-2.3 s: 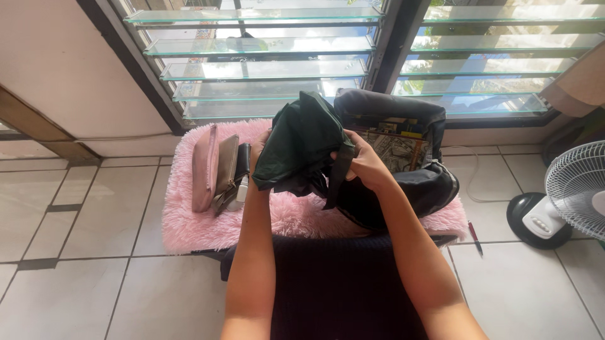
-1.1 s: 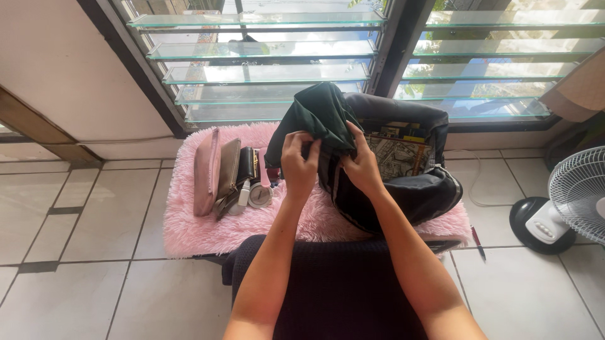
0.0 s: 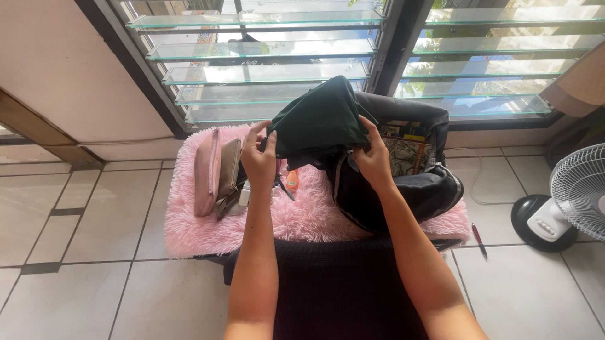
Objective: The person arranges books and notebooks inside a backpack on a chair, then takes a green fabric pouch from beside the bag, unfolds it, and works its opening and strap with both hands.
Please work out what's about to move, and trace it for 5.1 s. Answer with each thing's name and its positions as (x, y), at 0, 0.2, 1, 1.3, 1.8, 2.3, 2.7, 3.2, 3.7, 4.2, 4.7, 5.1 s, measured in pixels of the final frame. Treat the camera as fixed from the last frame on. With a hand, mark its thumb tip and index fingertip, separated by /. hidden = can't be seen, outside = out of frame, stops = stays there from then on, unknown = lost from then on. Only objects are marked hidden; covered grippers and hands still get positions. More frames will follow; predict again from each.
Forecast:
dark green fabric pouch with strap: (319, 121) (322, 121) (324, 123) (323, 126) (317, 135) (314, 134) (312, 133) (312, 133) (309, 137) (310, 137) (320, 127) (325, 121)
left hand: (273, 133)/(268, 123) (275, 133)/(273, 132) (285, 132)/(281, 133) (281, 130)/(281, 130) (283, 131)/(286, 137) (269, 133)/(270, 130) (267, 130)/(265, 131) (263, 128)/(269, 142) (265, 129)/(269, 141) (272, 132)/(272, 143) (269, 135)/(267, 146) (270, 142)/(266, 135)

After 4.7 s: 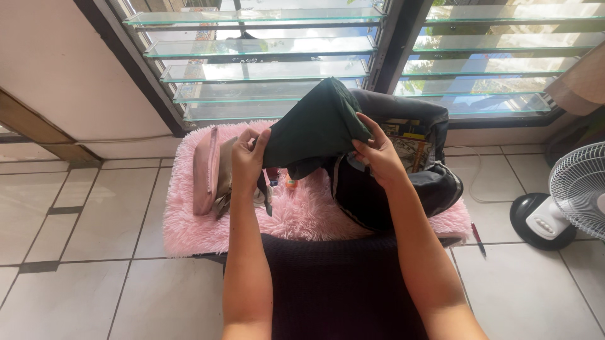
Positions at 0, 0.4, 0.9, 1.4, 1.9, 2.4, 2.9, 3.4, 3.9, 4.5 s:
dark green fabric pouch with strap: (318, 126) (323, 119) (322, 118) (327, 117) (326, 117) (329, 118) stops
left hand: (266, 133)/(265, 144) (267, 141)/(263, 134) (259, 131)/(260, 130) (276, 138)/(278, 135) (271, 134)/(274, 130) (279, 134)/(280, 141) (284, 144)/(281, 145) (293, 150)/(288, 149) (302, 149)/(294, 140) (301, 148)/(298, 147)

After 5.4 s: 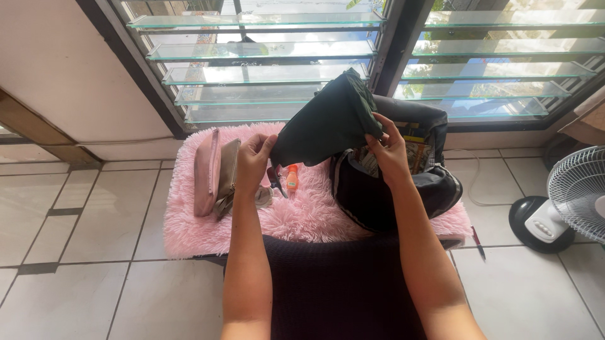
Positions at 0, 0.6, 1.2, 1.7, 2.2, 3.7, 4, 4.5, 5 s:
left hand: (275, 136)/(277, 146) (283, 146)/(277, 131) (276, 138)/(275, 139) (290, 151)/(287, 149) (282, 151)/(283, 154) (279, 158)/(284, 152) (298, 152)/(284, 142) (281, 143)/(278, 139) (274, 141)/(269, 145)

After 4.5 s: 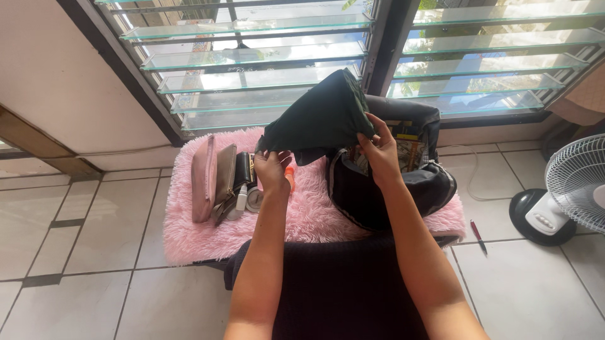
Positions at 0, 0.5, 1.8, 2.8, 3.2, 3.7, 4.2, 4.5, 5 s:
dark green fabric pouch with strap: (321, 118) (321, 118) (327, 116) (319, 123) (318, 123) (323, 124) (326, 126) (330, 126) (326, 130)
left hand: (276, 146)/(272, 142) (268, 145)/(264, 149) (266, 140)/(272, 152) (265, 137)/(268, 140) (259, 135)/(267, 141) (266, 139)/(270, 144) (273, 144)/(274, 148) (286, 140)/(285, 133) (282, 138)/(283, 145)
right hand: (358, 136)/(365, 115) (357, 135)/(364, 115) (360, 133)/(367, 113) (357, 138)/(362, 117) (358, 140)/(363, 118) (362, 141)/(368, 120) (362, 144)/(367, 122) stops

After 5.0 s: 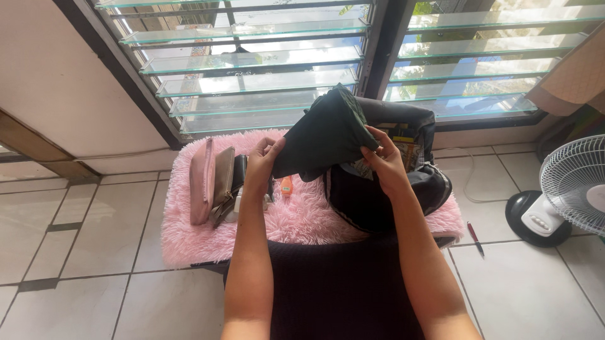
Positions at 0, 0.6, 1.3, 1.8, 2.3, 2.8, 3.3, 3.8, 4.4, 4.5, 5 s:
left hand: (280, 141)/(281, 148) (275, 144)/(279, 147) (274, 146)/(275, 141) (271, 149)/(272, 150) (275, 149)/(277, 139) (285, 145)/(288, 149) (286, 142)/(290, 142) (283, 145)/(286, 149) (281, 142)/(274, 157) (277, 143)/(275, 156) (276, 143)/(270, 162)

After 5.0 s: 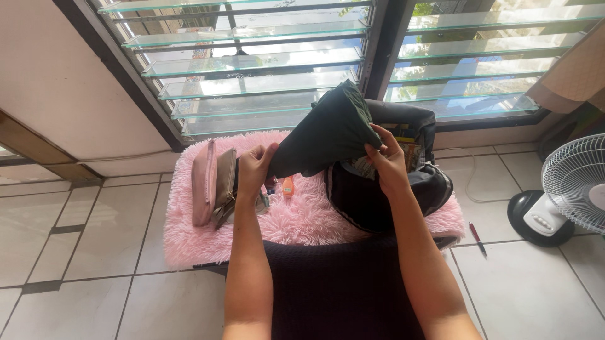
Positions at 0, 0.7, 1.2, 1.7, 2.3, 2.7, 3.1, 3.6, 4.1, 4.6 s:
dark green fabric pouch with strap: (328, 130) (331, 128) (328, 131) (323, 142) (318, 154) (319, 149) (321, 145) (325, 138) (329, 131) (333, 129)
left hand: (276, 144)/(271, 163) (273, 147)/(278, 151) (262, 144)/(261, 144) (292, 137)/(290, 129) (294, 138)/(293, 140) (294, 139)/(294, 142) (295, 140)/(295, 142) (295, 141)/(295, 143) (290, 141)/(291, 144) (286, 142)/(283, 150)
right hand: (365, 146)/(370, 126) (367, 145)/(373, 125) (363, 148)/(368, 127) (352, 159)/(352, 137) (343, 167)/(340, 146) (348, 162)/(345, 141) (351, 160)/(351, 137) (357, 155)/(359, 132) (363, 149)/(367, 128) (369, 146)/(375, 125)

